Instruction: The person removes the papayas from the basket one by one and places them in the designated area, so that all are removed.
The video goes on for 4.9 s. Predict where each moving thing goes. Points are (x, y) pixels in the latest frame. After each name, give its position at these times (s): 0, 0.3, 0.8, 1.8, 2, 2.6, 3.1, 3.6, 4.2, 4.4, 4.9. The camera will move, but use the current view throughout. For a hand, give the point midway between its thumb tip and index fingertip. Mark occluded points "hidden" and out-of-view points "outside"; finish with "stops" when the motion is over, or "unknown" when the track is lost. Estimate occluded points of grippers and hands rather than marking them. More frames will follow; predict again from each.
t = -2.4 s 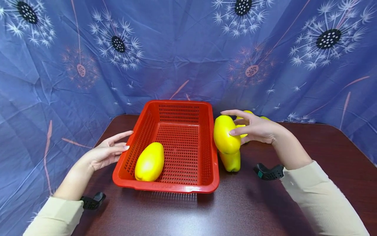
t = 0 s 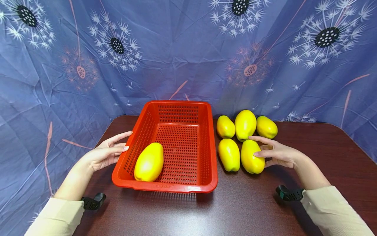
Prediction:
right hand: (256, 146) (256, 145) (255, 146) (258, 130) (253, 126) (224, 120) (197, 120) (177, 128) (161, 143) (159, 147) (152, 152)

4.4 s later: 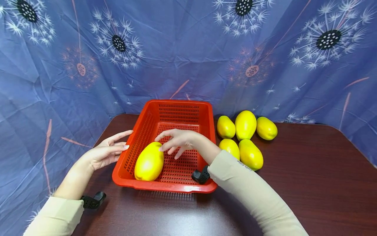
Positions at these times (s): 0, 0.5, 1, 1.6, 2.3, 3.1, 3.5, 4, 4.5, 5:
large yellow papaya: (149, 162) (150, 162) (151, 163) (151, 163) (152, 163) (150, 162) (150, 159) (153, 154) (159, 146) (171, 135)
right hand: (160, 146) (153, 152) (148, 154) (149, 156) (149, 156) (148, 152) (149, 150) (153, 143) (161, 135) (175, 124)

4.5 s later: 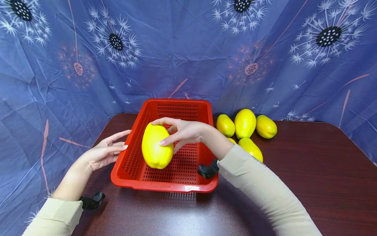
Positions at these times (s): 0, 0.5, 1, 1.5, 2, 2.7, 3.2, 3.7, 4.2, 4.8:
large yellow papaya: (157, 146) (170, 135) (196, 128) (220, 128) (244, 133) (266, 138) (281, 145) (284, 153) (278, 158) (277, 156)
right hand: (159, 135) (174, 123) (201, 115) (227, 116) (253, 120) (278, 127) (292, 135) (295, 145) (289, 150) (287, 148)

